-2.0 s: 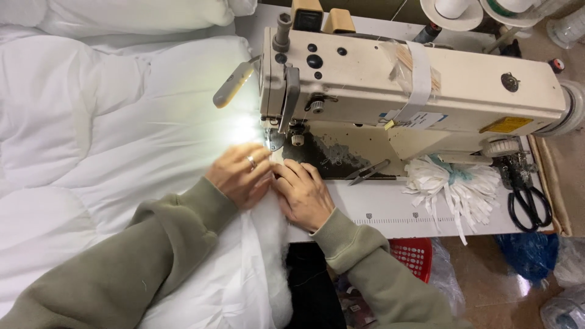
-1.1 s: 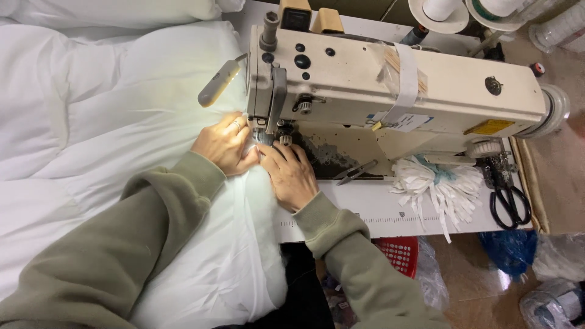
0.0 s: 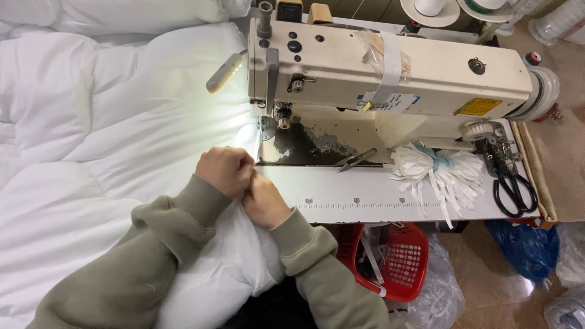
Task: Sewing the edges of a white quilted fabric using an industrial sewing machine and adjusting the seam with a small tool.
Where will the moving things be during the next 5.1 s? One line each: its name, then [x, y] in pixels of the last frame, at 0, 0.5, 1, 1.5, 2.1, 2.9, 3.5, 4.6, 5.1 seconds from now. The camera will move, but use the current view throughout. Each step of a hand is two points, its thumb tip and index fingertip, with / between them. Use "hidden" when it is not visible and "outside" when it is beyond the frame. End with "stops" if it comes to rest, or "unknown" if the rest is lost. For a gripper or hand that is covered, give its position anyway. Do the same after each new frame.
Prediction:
white quilted fabric: [123, 154] [122, 151] [117, 149] [125, 148] [135, 144] [127, 143] [125, 137] [127, 173] [134, 182]
left hand: [248, 163]/[249, 163] [241, 161]/[240, 149] [257, 155]/[255, 155] [260, 159]/[258, 158] [265, 168]/[262, 171] [260, 149]/[252, 141] [253, 131]/[249, 131] outside unknown
right hand: [248, 185]/[240, 177] [265, 163]/[271, 162] [266, 163]/[269, 162] [263, 175]/[267, 176] [265, 178]/[271, 174] [268, 177]/[266, 173] [270, 159]/[265, 157] [102, 173]/[172, 136] unknown

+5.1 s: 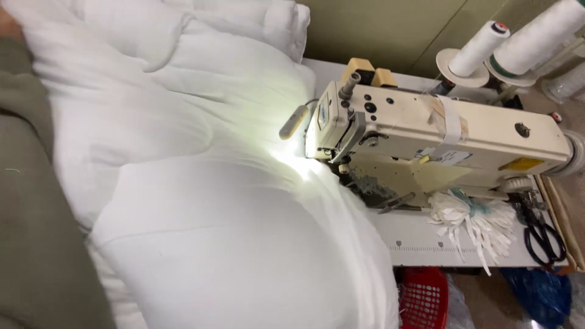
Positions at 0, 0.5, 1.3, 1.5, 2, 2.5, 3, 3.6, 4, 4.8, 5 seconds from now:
white quilted fabric: [189, 211] [198, 222] [166, 238] [167, 237] [166, 231] [173, 208] [171, 203] [172, 204] [179, 191] [190, 184] [188, 187]

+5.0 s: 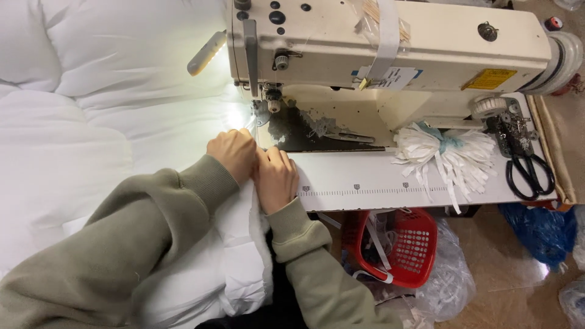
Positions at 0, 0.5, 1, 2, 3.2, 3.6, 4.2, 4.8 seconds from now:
white quilted fabric: [114, 142] [111, 142] [127, 138] [135, 134] [119, 129] [117, 131] [109, 150] [109, 140]
left hand: [249, 155]/[239, 151] [244, 154]/[243, 154] [257, 151]/[249, 151] [252, 153]/[254, 152] [258, 130]/[248, 116] [258, 131]/[247, 116] [249, 149]/[236, 144] [257, 150]/[252, 150]
right hand: [254, 165]/[255, 151] [252, 164]/[258, 158] [260, 165]/[263, 143] [260, 164]/[258, 156] [259, 142]/[259, 139] [261, 137]/[258, 134] [248, 167]/[252, 146] [236, 184]/[240, 192]

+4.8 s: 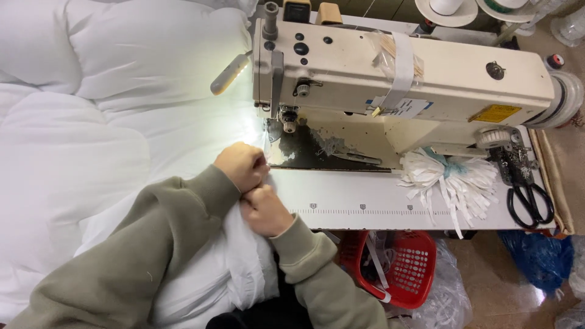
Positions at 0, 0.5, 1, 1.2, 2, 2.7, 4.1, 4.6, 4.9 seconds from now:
white quilted fabric: [123, 151] [123, 151] [123, 157] [126, 156] [130, 153] [135, 150] [158, 186] [133, 159] [137, 169]
left hand: [265, 166]/[260, 166] [251, 144]/[249, 136] [247, 154]/[246, 145] [255, 161]/[253, 152] [262, 157]/[259, 162] [266, 174]/[264, 169] [159, 125]/[145, 110] unknown
right hand: [244, 200]/[248, 208] [264, 162]/[270, 162] [263, 163]/[275, 153] [273, 163]/[276, 153] [265, 170]/[270, 160] [268, 172]/[271, 172] [290, 169]/[283, 164] [269, 208]/[269, 182] [262, 199]/[265, 180]

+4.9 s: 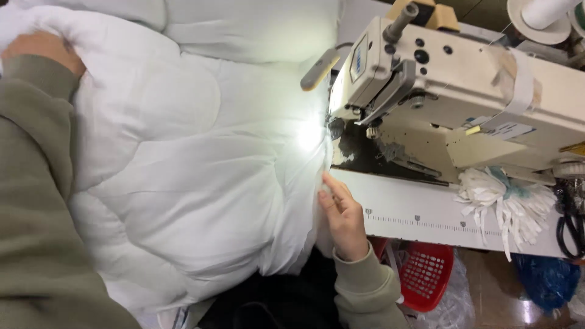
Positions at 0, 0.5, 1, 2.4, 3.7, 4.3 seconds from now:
white quilted fabric: [192, 146] [183, 182] [176, 172] [181, 147] [199, 136] [196, 124]
left hand: [75, 44]/[58, 47] [313, 220]/[299, 213] [325, 211]/[305, 202] [325, 139]/[328, 139] [331, 143]/[328, 143] [321, 132]/[320, 130]
right hand: [322, 194]/[324, 174] [343, 192]/[337, 170] [296, 175]/[292, 162] [324, 159]/[328, 152] [335, 172]/[337, 169] [331, 164]/[338, 165]

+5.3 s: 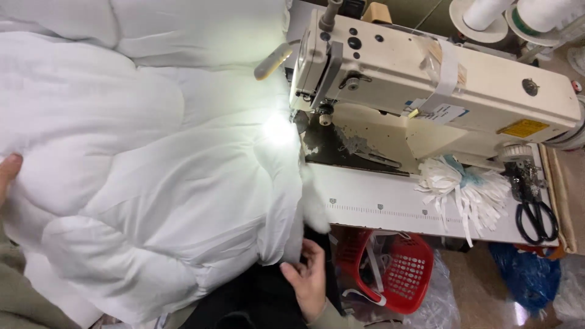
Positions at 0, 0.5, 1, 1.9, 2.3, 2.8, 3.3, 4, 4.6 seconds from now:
white quilted fabric: [155, 155] [154, 159] [159, 184] [120, 146] [120, 126] [121, 126] [122, 129] [127, 130] [130, 136]
right hand: [290, 261]/[310, 237] [251, 294]/[255, 270] outside/[254, 309] [261, 155]/[255, 139] [257, 154]/[254, 145] [259, 145]/[253, 140] [272, 140]/[278, 145] [289, 146]/[296, 139] [297, 163]/[296, 147]

